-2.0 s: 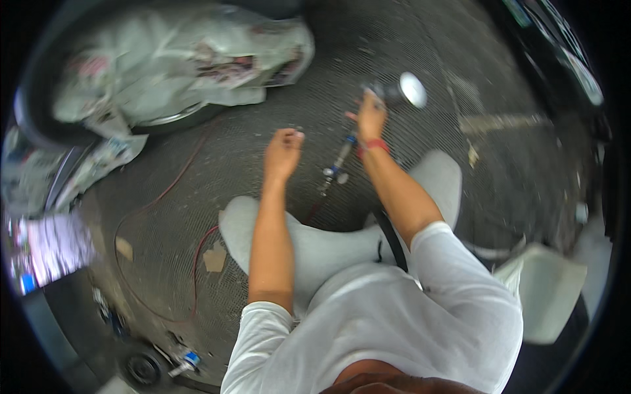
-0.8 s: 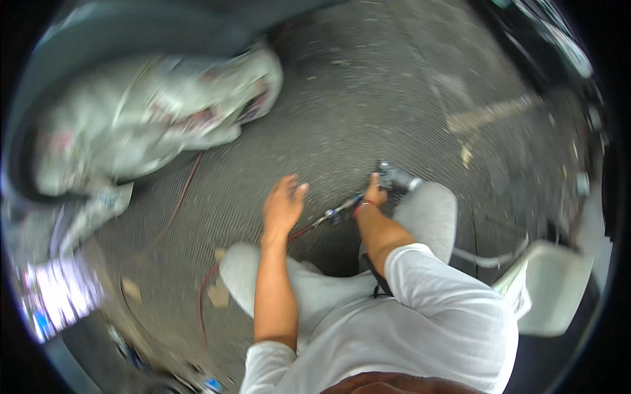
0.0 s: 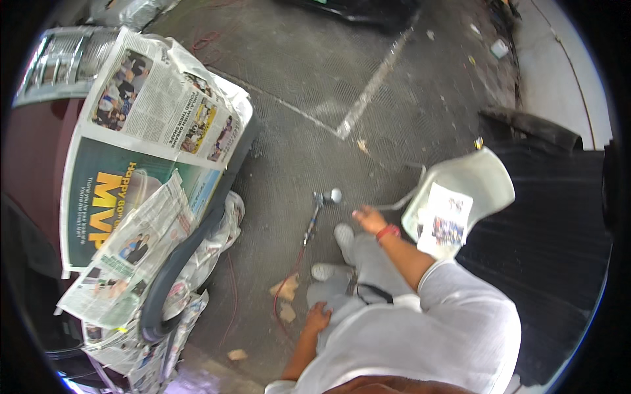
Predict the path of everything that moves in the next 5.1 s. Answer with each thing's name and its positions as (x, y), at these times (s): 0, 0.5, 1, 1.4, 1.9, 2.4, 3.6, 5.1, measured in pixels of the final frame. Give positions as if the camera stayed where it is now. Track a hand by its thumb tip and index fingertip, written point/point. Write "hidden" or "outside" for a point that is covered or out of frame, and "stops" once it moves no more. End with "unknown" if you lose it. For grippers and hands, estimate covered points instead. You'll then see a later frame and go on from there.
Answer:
curved white panel: hidden hidden hidden hidden hidden (98, 76) (98, 76) (81, 68)
left hand: (331, 309)/(322, 300) (328, 305)/(320, 305) (338, 217)/(331, 225) (312, 126)/(309, 140) (279, 58)/(279, 75) (243, 19)/(244, 35) (148, 30)/(148, 40) (67, 68)/(66, 73)
right hand: (353, 213)/(362, 207) (406, 208)/(411, 209) (408, 106)/(410, 105) (385, 68)/(390, 71) (369, 42)/(372, 43) outside outside (148, 16)/(154, 15)

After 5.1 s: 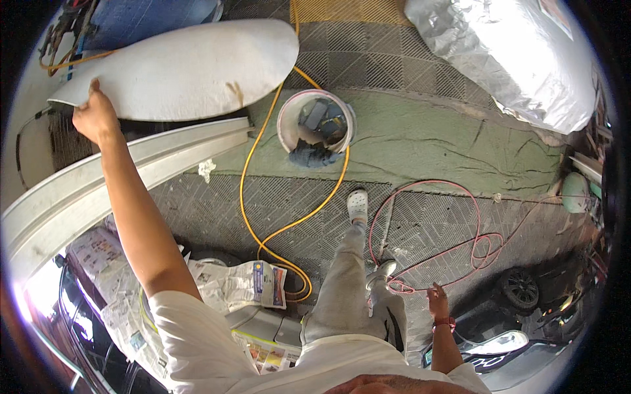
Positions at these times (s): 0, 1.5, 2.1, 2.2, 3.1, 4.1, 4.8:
white bucket with dark rag: (315, 126) (324, 125) (373, 170) (400, 195) (440, 323) (439, 329) (439, 329)
curved white panel: (182, 71) (229, 62) (213, 87) stops
left hand: (97, 79)/(95, 101) (205, 77)/(198, 75) (276, 235)/(271, 230) (290, 270)/(285, 265) (377, 299)/(374, 288) (386, 327)/(380, 318) (350, 341)/(347, 335)
right hand: (428, 290)/(434, 283) (342, 138)/(352, 144) (373, 185)/(369, 192) (400, 218)/(393, 224) (436, 326)/(430, 330) (410, 337)/(412, 332) (425, 324)/(427, 319)

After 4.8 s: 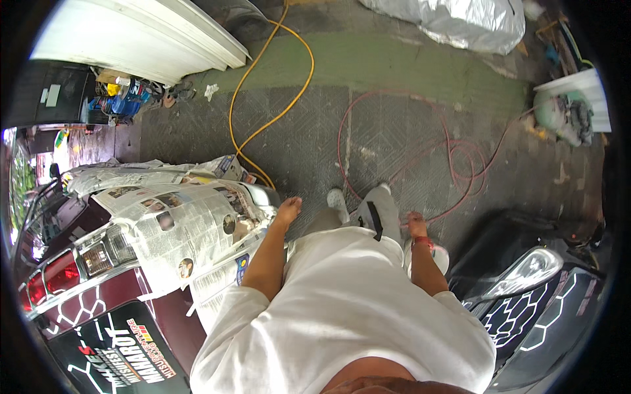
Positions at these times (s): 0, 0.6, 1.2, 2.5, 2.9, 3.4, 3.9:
white folding door: (138, 37) (138, 37) (155, 9) (142, 1) outside outside outside
left hand: (302, 196)/(300, 197) (289, 139)/(285, 138) outside outside outside outside outside
right hand: (407, 215)/(408, 213) (433, 198)/(436, 196) (441, 116)/(448, 123) (381, 89)/(393, 98) (392, 104)/(401, 108) (389, 105)/(397, 114) (428, 148)/(428, 161)

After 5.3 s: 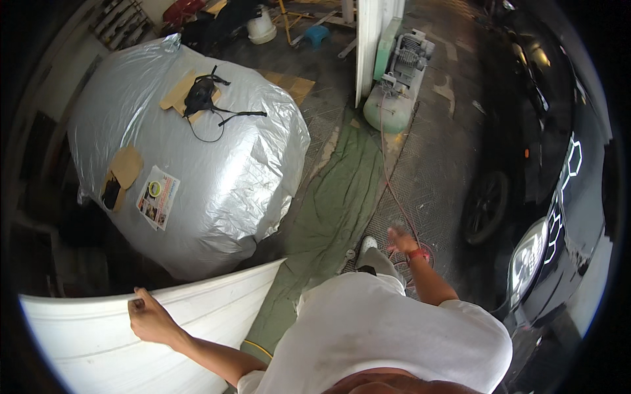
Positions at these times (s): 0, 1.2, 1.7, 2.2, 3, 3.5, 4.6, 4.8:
white folding door: (148, 335) (146, 301) (184, 315) (197, 340) stops
white folding door with handles: (375, 39) (375, 39) outside outside outside (288, 24) (245, 88) (243, 92)
left hand: (134, 286)/(146, 305) (140, 288)/(149, 304) (164, 307)/(169, 318) (281, 271)/(276, 267) (340, 222)/(340, 227) (365, 217)/(363, 222) (378, 276)/(381, 277) (379, 283)/(380, 282)
right hand: (387, 232)/(391, 230) outside outside outside outside (297, 37)/(274, 21) (178, 227)/(156, 196) (169, 250)/(150, 223)

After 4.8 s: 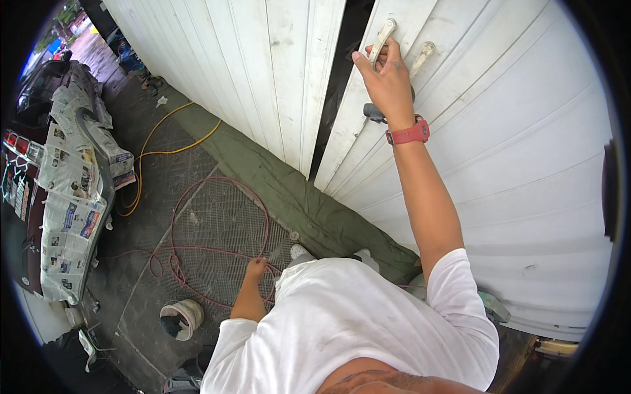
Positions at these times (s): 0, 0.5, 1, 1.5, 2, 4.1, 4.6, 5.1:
white folding door with handles: (478, 148) (447, 114) (401, 88) (401, 88) hidden hidden hidden hidden
left hand: (264, 257)/(263, 259) (259, 281)/(260, 284) (271, 275)/(271, 278) (272, 278)/(276, 280) (237, 282)/(243, 282) unknown
right hand: (357, 54)/(378, 42) (342, 50)/(373, 32) (249, 156)/(243, 142) (207, 155)/(204, 147) (236, 176)/(244, 168) (91, 292)/(92, 285) (78, 311)/(79, 306) (84, 316)/(86, 311)

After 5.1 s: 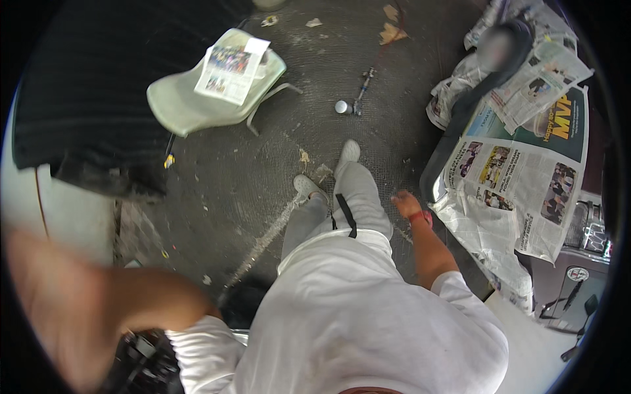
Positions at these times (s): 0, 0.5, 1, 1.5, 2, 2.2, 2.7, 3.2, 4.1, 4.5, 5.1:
paint spray gun with cup: (354, 106) (354, 106) (354, 117) (366, 126) (395, 80) (410, 52) outside (473, 11) (502, 24) (510, 12) (525, 20)
right hand: (392, 198)/(398, 193) (358, 113)/(371, 114) (355, 110)/(365, 113) (368, 118)/(370, 118) (397, 79)/(397, 78) (412, 53)/(414, 54) outside outside/(477, 15) (509, 11)/(502, 21) (518, 8)/(510, 9) (532, 16)/(524, 19)

